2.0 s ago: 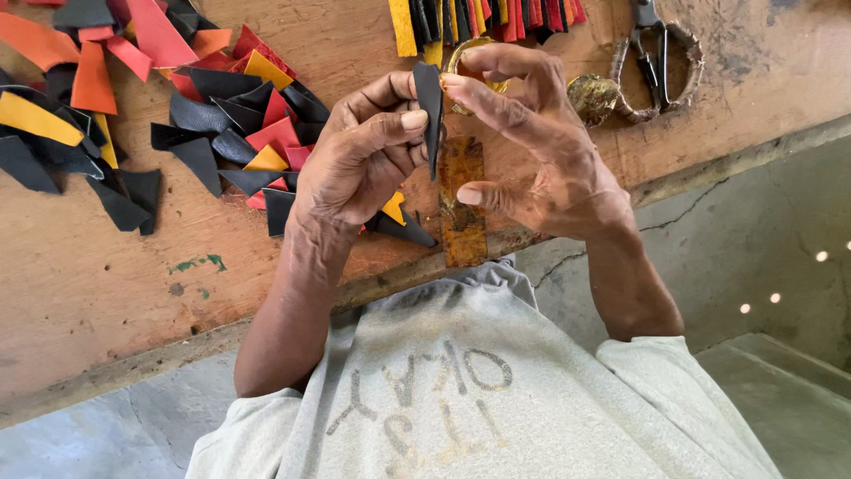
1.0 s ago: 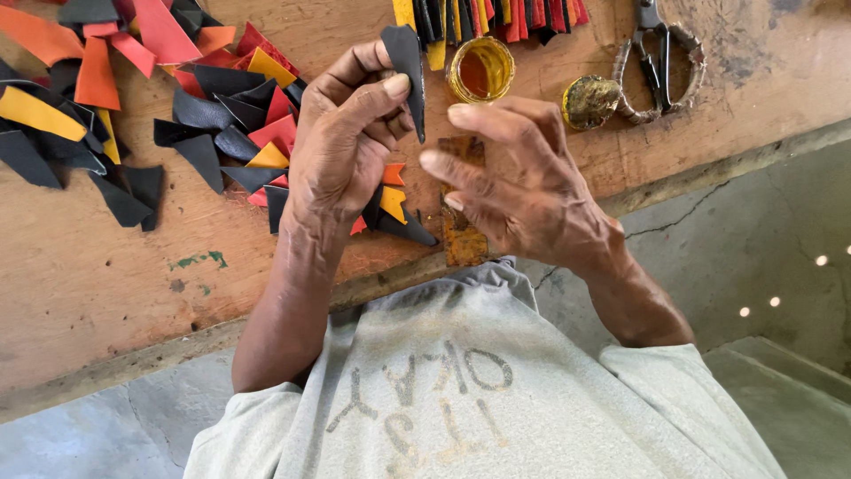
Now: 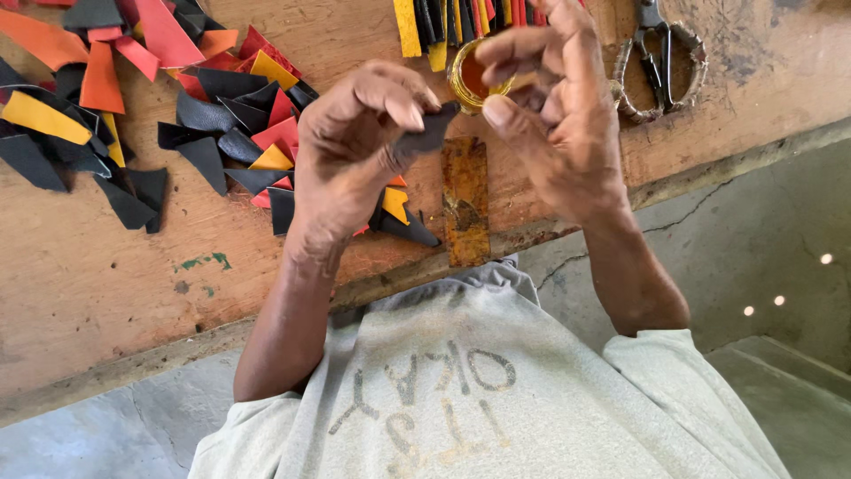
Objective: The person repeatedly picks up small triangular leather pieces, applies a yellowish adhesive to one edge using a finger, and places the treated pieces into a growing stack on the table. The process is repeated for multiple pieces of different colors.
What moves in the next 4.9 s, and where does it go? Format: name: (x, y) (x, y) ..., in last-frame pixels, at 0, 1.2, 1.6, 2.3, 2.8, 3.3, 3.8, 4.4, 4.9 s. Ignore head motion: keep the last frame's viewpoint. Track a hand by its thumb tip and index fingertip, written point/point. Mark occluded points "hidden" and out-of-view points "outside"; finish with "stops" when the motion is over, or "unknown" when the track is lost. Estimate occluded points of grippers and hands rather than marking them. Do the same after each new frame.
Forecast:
tapered black leather piece: (428, 130) (400, 39) (409, 29) stops
triangular black leather piece: hidden (385, 116) (385, 116) (383, 111) (379, 86) (395, 81) (434, 96) stops
left hand: (429, 145)/(413, 130) (393, 27)/(376, 14) (400, 25)/(395, 13) (392, 124)/(378, 98) (363, 80)/(357, 72) (391, 84)/(364, 53) (420, 102)/(419, 68) (425, 102)/(423, 74) (422, 104)/(423, 75)
right hand: (494, 100)/outside (518, 115)/(582, 33) (521, 119)/(574, 41) (487, 141)/(493, 81) (473, 133)/(491, 91) (507, 108)/(520, 71) (450, 190)/(469, 83) (445, 176)/(464, 79) (448, 170)/(452, 96)

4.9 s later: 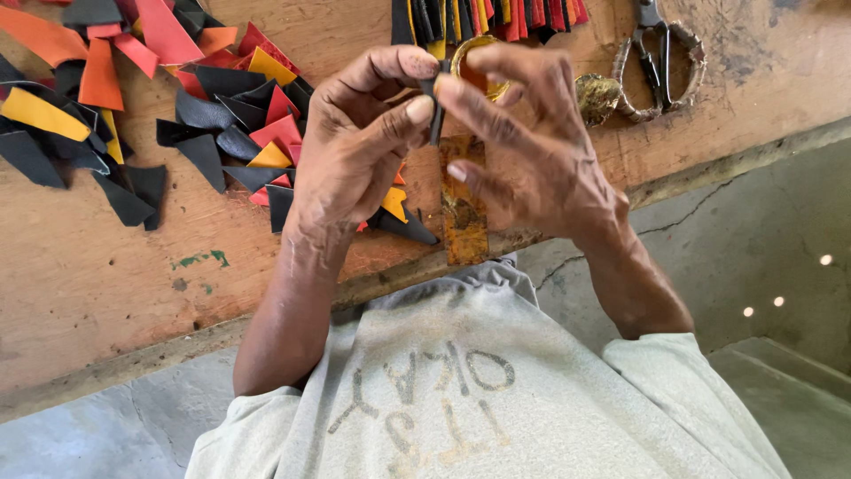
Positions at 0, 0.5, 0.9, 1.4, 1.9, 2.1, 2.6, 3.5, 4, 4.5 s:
triangular black leather piece: (436, 101) (428, 95) (423, 90) (431, 92) (422, 79) (422, 76) (437, 107) (425, 103) (427, 103) (412, 81)
left hand: (420, 104)/(422, 75) (421, 106)/(409, 80) (415, 95)/(415, 73) (421, 99)/(425, 78) (410, 89)/(416, 70) (407, 88)/(417, 70) (423, 118)/(432, 96) (411, 113)/(422, 94) (414, 117)/(427, 96) (397, 100)/(410, 74)
right hand: (447, 170)/(451, 96) (456, 143)/(521, 12) (448, 172)/(477, 73) (452, 164)/(458, 86) (460, 146)/(443, 128) (451, 137)/(454, 88) (490, 99)/(461, 76) (483, 119)/(466, 78) (482, 130)/(459, 97) (440, 156)/(421, 126)

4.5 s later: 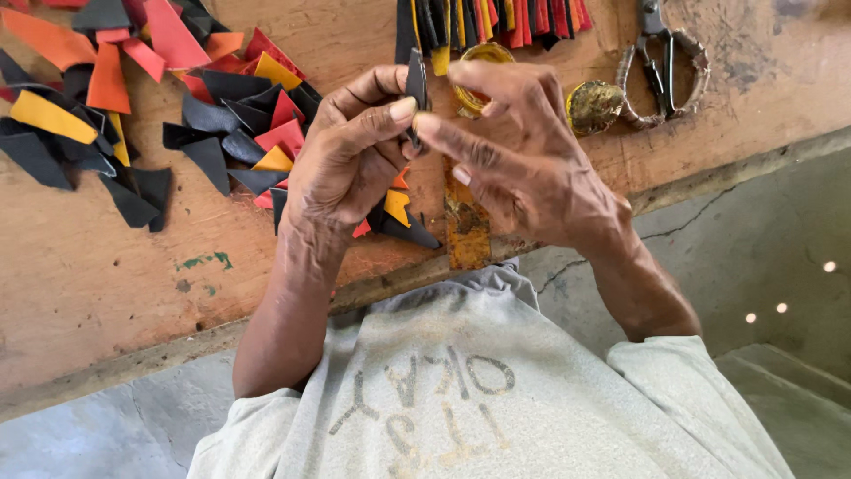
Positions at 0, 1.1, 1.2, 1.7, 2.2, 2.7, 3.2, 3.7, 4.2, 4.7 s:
triangular black leather piece: (416, 88) (404, 33) (403, 35) (403, 42) (387, 31) stops
red leather piece: (365, 121) (365, 121) (365, 121) (365, 121) (365, 121) (352, 109) (357, 91) (391, 87) (406, 108) (416, 108)
left hand: (401, 106)/(414, 81) (374, 31)/(384, 23) (383, 31)/(387, 31) (370, 52)/(379, 41) (360, 36)/(348, 19) (354, 121)/(341, 82) (354, 95)/(364, 79) (385, 106)/(394, 88) (403, 121)/(405, 95) (402, 125)/(407, 82)
right hand: (443, 161)/(425, 132) (514, 118)/(518, 72) (514, 116)/(519, 68) (519, 115)/(546, 53) (538, 166)/(587, 55) (614, 231)/(544, 257) (652, 329)/(580, 195) (494, 145)/(495, 87) (498, 127)/(505, 89) (497, 172)/(514, 80)

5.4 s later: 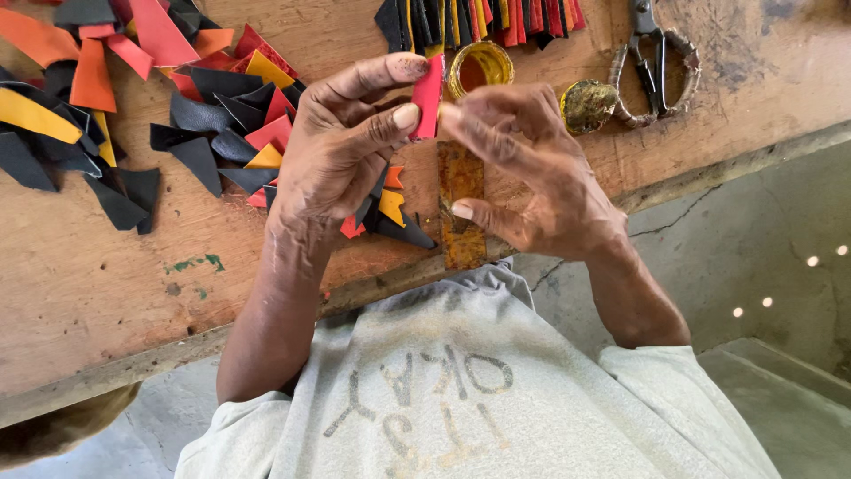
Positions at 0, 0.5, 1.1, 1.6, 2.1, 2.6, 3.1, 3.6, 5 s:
red leather piece: (427, 96) (432, 94) (436, 105) (420, 105) (423, 95) (418, 89) (432, 104) (406, 70) (389, 36)
left hand: (405, 110)/(411, 68) (408, 110)/(415, 64) (432, 119)/(428, 64) (410, 108)/(399, 87) (409, 100)/(403, 77) (404, 96)/(401, 70) (415, 107)/(420, 82) (389, 81)/(389, 51) (344, 66)/(369, 50)
right hand: (450, 211)/(455, 128) (437, 215)/(448, 127) (458, 128)/(527, 48) (451, 165)/(471, 90) (450, 167)/(454, 110) (450, 166)/(443, 126) (456, 133)/(455, 88) (450, 177)/(427, 163) (508, 134)/(549, 51)

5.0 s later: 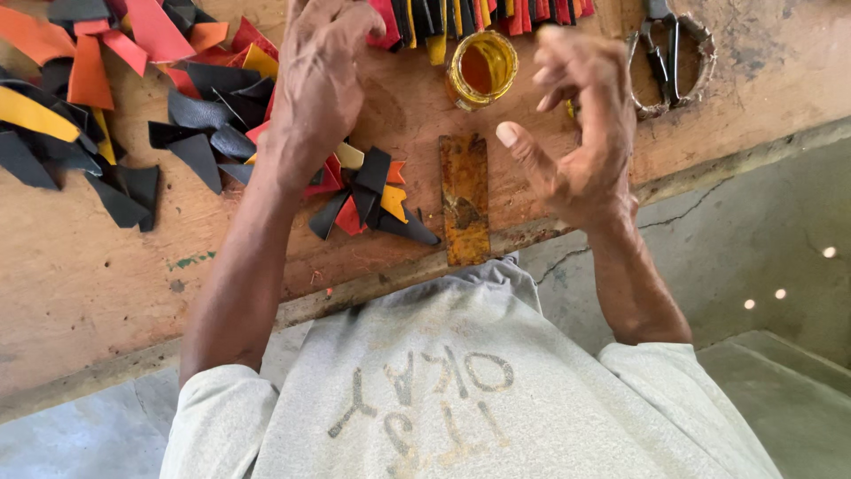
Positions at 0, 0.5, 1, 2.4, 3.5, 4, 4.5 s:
four-sided black leather piece: (374, 169) (359, 162) (345, 154) (394, 118) (423, 107) (409, 86) (409, 101)
jar of yellow adhesive: (481, 69) (478, 68) (465, 78) (463, 90) stops
long pointed black leather piece: (407, 226) (407, 226) (411, 229) (378, 199) stops
left hand: (339, 56)/(364, 39) (402, 197)/(396, 172) (422, 248)/(422, 212) (390, 121)/(384, 94) (407, 111)/(404, 74) (390, 92)/(390, 53) (392, 103)/(394, 66)
right hand: (507, 126)/(549, 38) (456, 109)/outside (459, 116)/(525, 5) (475, 149)/(479, 98) (451, 195)/(450, 102) (445, 181)/(429, 126) (447, 135)/(429, 104)

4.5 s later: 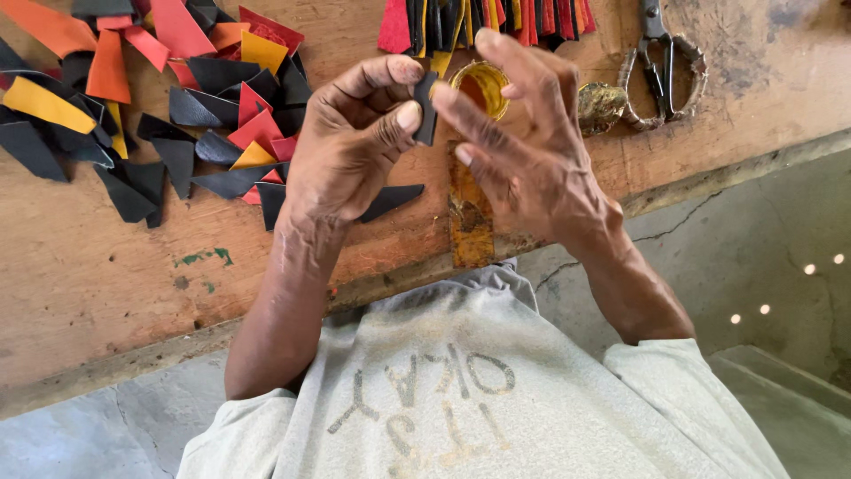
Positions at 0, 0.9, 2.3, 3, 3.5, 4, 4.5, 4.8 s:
four-sided black leather piece: (424, 108) (409, 101) (430, 112) (417, 88) (396, 78) (387, 20) (391, 32) (392, 32)
left hand: (409, 109)/(412, 74) (399, 104)/(397, 74) (417, 116)/(425, 89) (404, 95)/(411, 67) (398, 88)/(390, 71) (381, 35)/(378, 16) (391, 45)/(384, 24) (385, 46)/(374, 22)
right hand: (457, 142)/(446, 110) (492, 170)/(495, 106) (457, 209)/(458, 110) (452, 181)/(441, 145) (493, 114)/(514, 43) (510, 146)/(537, 74) (504, 148)/(530, 68) (500, 154)/(525, 69)

